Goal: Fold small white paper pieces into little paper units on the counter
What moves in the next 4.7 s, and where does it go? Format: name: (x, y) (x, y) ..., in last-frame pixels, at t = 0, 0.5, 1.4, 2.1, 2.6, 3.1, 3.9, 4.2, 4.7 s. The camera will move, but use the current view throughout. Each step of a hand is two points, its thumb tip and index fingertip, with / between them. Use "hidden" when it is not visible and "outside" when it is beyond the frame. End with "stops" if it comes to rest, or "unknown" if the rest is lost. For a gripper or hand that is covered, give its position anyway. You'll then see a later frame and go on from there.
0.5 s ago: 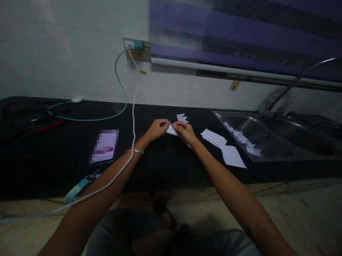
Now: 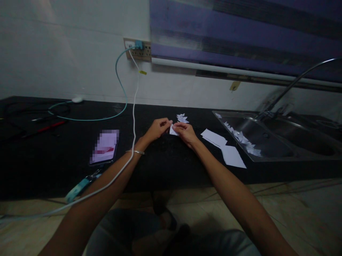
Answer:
small white folded paper: (173, 130) (175, 129) (168, 121) (174, 120) (168, 120) stops
left hand: (172, 122)/(169, 129) (173, 122)/(175, 123) (163, 113)/(163, 119) (174, 124)/(172, 123) (172, 124)/(170, 130) stops

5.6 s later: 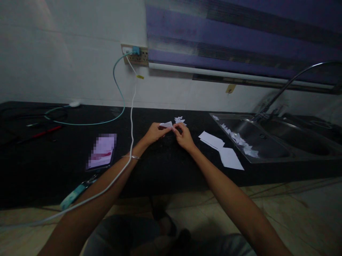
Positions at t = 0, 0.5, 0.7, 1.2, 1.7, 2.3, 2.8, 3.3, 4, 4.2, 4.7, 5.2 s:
small white folded paper: (167, 125) (167, 125) (167, 125) (165, 124) (168, 125) (173, 125) (172, 125) (173, 126) (174, 132) stops
left hand: (172, 129)/(167, 134) (172, 128)/(170, 130) (171, 128)/(169, 129) (169, 126)/(167, 129) (171, 126)/(169, 131) (169, 123)/(171, 125) (167, 129)/(167, 133) (171, 132)/(171, 129) (174, 136)/(177, 131) (174, 133)/(176, 130) (172, 133)/(174, 130) (176, 127)/(175, 133)
right hand: (173, 128)/(173, 129) (174, 128)/(173, 129) (173, 128)/(174, 126) (174, 127)/(176, 123) (174, 130)/(175, 126) (177, 128)/(179, 125) (179, 126)/(180, 124) (180, 127)/(179, 125) (177, 126)/(177, 126) (174, 129)/(174, 125) (173, 132)/(172, 128) (176, 131)/(173, 127)

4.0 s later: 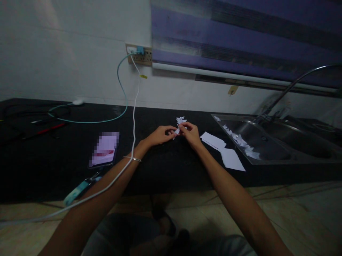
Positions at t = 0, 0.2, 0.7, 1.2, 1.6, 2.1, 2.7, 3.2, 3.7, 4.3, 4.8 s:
left hand: (177, 135)/(179, 131) (176, 133)/(178, 130) (175, 133)/(176, 130) (179, 127)/(178, 133) (175, 131)/(177, 135) (175, 128)/(176, 137) (175, 130)/(173, 130) (171, 126)/(166, 121) (147, 125)/(135, 121) (173, 129)/(176, 127) (172, 128)/(174, 128)
right hand: (179, 126)/(179, 126) (176, 129)/(177, 125) (176, 132)/(174, 127) (178, 131)/(175, 127) (175, 132)/(175, 124) (176, 130)/(176, 129) (175, 132)/(175, 129) (175, 131)/(176, 128) stops

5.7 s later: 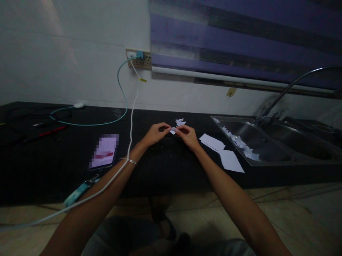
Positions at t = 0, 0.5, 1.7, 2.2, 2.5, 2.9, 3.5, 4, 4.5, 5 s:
left hand: (171, 129)/(172, 129) (172, 129)/(171, 127) (171, 132)/(172, 128) (172, 131)/(171, 136) (172, 129)/(173, 131) (172, 131)/(172, 126) (172, 130)/(174, 127) (174, 131)/(174, 127) (173, 131)/(173, 129) (175, 129)/(174, 137)

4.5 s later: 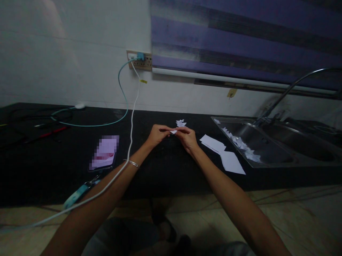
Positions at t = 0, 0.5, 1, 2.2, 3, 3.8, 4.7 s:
left hand: (173, 132)/(174, 130) (175, 130)/(174, 138) (172, 129)/(170, 140) (168, 125)/(168, 143) (169, 138)/(171, 135) (174, 128)/(169, 144) (173, 129)/(170, 144)
right hand: (174, 132)/(176, 129) (175, 132)/(175, 131) (172, 133)/(173, 136) (169, 136)/(167, 134) (171, 137)/(172, 139) (173, 135)/(172, 138) (172, 136)/(172, 136)

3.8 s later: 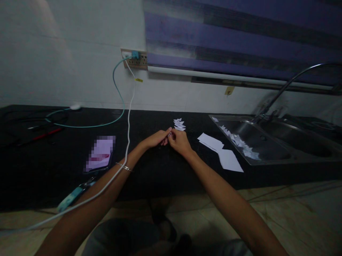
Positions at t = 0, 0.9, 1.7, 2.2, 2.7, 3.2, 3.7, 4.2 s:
left hand: (171, 128)/(166, 143) (170, 128)/(167, 144) (169, 134)/(170, 133) (169, 133)/(167, 134) (167, 130)/(168, 132) (171, 124)/(171, 135) (174, 131)/(172, 141) (173, 131)/(171, 141)
right hand: (170, 134)/(169, 137) (168, 135)/(169, 135) (170, 134)/(170, 141) (170, 134)/(171, 140) (168, 134)/(168, 135) (172, 133)/(171, 124) (172, 132)/(169, 130) (170, 131)/(169, 129)

